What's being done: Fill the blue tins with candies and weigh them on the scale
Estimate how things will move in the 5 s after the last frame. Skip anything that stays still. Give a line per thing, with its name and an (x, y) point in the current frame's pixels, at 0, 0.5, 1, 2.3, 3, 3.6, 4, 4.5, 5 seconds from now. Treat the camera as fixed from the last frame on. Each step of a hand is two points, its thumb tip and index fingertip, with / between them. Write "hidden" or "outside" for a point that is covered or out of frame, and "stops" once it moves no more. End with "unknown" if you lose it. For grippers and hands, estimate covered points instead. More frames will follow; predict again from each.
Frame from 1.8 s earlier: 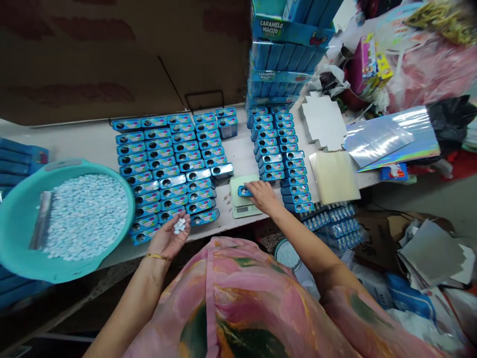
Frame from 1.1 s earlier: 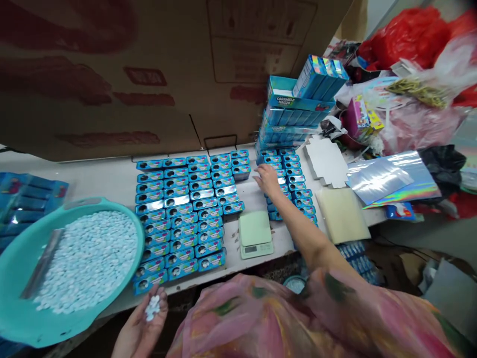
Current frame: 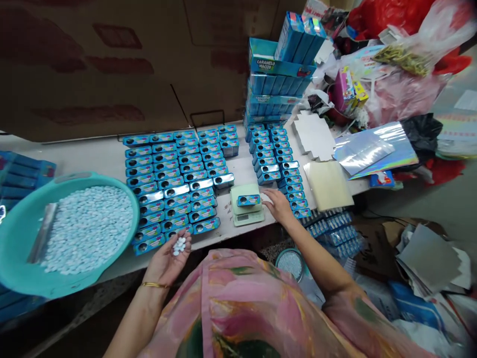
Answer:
blue candy tin: (249, 200) (250, 201) (250, 200) (240, 204) (241, 203) (244, 205) (248, 199) stops
handful of white candies: (180, 246) (181, 239) (145, 232) hidden hidden hidden (223, 211) (204, 237) (210, 236)
left hand: (180, 237)/(183, 230) (175, 231)/(181, 225) (138, 224)/(141, 218) (217, 203)/(228, 202) (232, 200)/(236, 201) (237, 200)/(242, 199) (223, 202)/(227, 199) (204, 225)/(209, 221) (212, 229)/(217, 221)
right hand: (262, 202)/(260, 192) (257, 207)/(258, 192) (254, 206)/(253, 193) (244, 215)/(232, 209) (242, 223)/(230, 218) (245, 221)/(233, 216) (255, 204)/(255, 195) (272, 211)/(274, 199) (281, 211)/(278, 208)

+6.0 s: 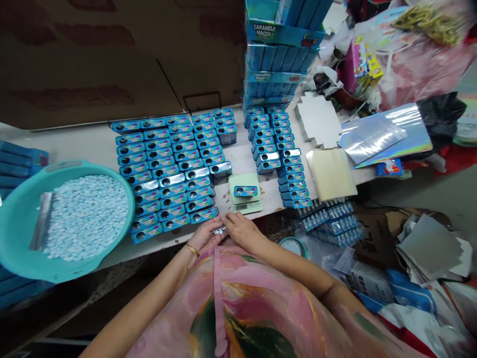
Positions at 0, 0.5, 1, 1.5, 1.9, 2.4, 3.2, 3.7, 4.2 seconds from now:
handful of white candies: (219, 231) (225, 216) (214, 215) (208, 228) (206, 230) (212, 230) (215, 231) (203, 233) (203, 233)
left hand: (223, 223)/(227, 213) (230, 213)/(237, 202) (219, 211)/(224, 198) (211, 224)/(216, 210) (209, 226)/(214, 212) (213, 220)/(222, 212) (219, 220)/(227, 217) (204, 222)/(213, 216) (205, 223)/(213, 217)
right hand: (228, 229)/(221, 221) (234, 211)/(230, 210) (242, 192)/(237, 188) (261, 193)/(256, 191) (256, 195)/(251, 192) (223, 227)/(218, 224) (240, 197)/(236, 196) (258, 199)/(250, 197) (252, 198)/(245, 193)

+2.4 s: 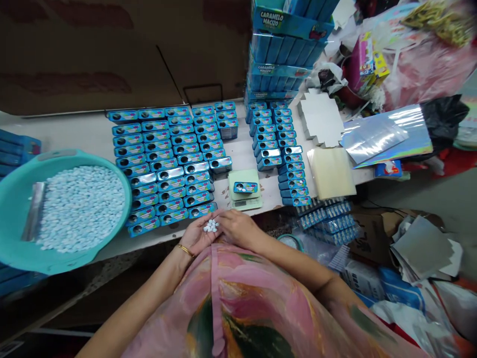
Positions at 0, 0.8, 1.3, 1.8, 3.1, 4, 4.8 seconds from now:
blue candy tin: (245, 187) (245, 187) (245, 187) (245, 187) (229, 131) stops
blue candy tin: (271, 161) (271, 161) (271, 161) (271, 161) (271, 161) (244, 189) (246, 188)
handful of white candies: (211, 226) (214, 227) (201, 228) (201, 229) (184, 225) (202, 224) (205, 232)
left hand: (213, 215)/(221, 208) (218, 216)/(226, 213) (203, 218)/(212, 211) (204, 218)/(212, 213) (185, 214)/(186, 216) (203, 214)/(208, 211) (210, 220)/(215, 219)
right hand: (223, 223)/(217, 220) (240, 193)/(237, 192) (258, 196)/(251, 194) (252, 194)/(245, 189) (240, 139)/(234, 130) (248, 193)/(243, 189) (213, 234)/(209, 228)

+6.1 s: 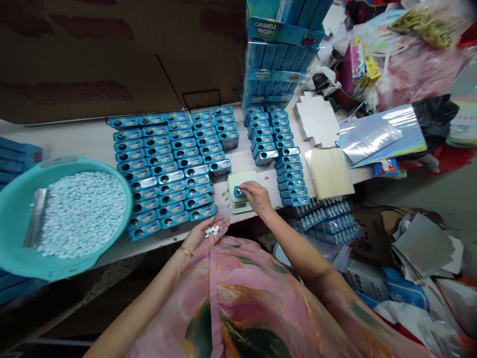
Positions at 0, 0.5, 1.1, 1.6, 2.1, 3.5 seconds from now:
blue candy tin: (243, 191) (243, 191) (243, 191) (257, 182) (220, 173) (220, 173)
pale green digital scale: (242, 194) (242, 194) (258, 190) (265, 186) stops
handful of white candies: (212, 231) (220, 228) (224, 228) (227, 228) (195, 246) (233, 226)
left hand: (215, 218)/(222, 216) (226, 218)/(227, 211) (248, 206)/(247, 199) (233, 217)/(233, 212) (203, 234)/(203, 228) (230, 218)/(234, 213)
right hand: (244, 189)/(239, 188) (268, 198)/(266, 195) (273, 209)/(270, 199) (266, 184)/(259, 174) (256, 171)/(251, 165) (286, 174)/(281, 167)

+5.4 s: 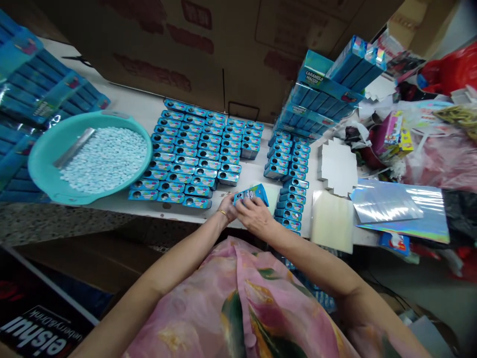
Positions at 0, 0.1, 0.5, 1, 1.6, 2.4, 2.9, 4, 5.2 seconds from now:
blue candy tin: (250, 196) (253, 198) (266, 197) (267, 199) (268, 199) (267, 199) (267, 199) (265, 199) (249, 155)
handful of white candies: hidden hidden (233, 206) (222, 220) (223, 217) (242, 223) (214, 222) (234, 215) (215, 223)
right hand: (241, 212)/(231, 208) (250, 206)/(241, 198) (270, 202)/(271, 194) (290, 207)/(287, 199) (272, 208)/(274, 193) (255, 214)/(253, 211) (277, 205)/(278, 194) (264, 203)/(263, 194) (276, 174)/(272, 171)

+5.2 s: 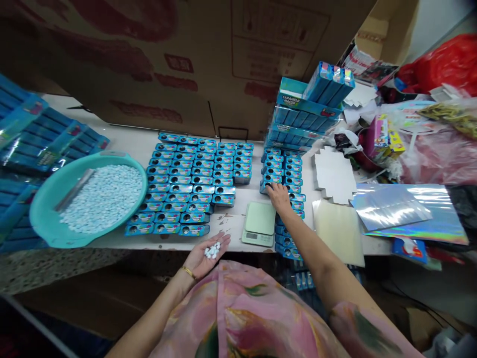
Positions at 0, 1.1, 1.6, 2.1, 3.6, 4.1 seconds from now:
blue candy tin: (271, 187) (265, 219) stops
handful of white candies: (212, 251) (213, 253) (215, 250) (222, 242) (223, 259) (222, 263)
left hand: (217, 243)/(222, 231) (216, 244)/(223, 234) (217, 242)/(224, 232) (225, 231)/(231, 226) (227, 248)/(233, 245) (228, 252)/(231, 250)
right hand: (271, 190)/(268, 187) (286, 220)/(283, 215) (283, 223)/(279, 215) (267, 223)/(265, 213) (229, 263)/(226, 259) (228, 264)/(227, 260)

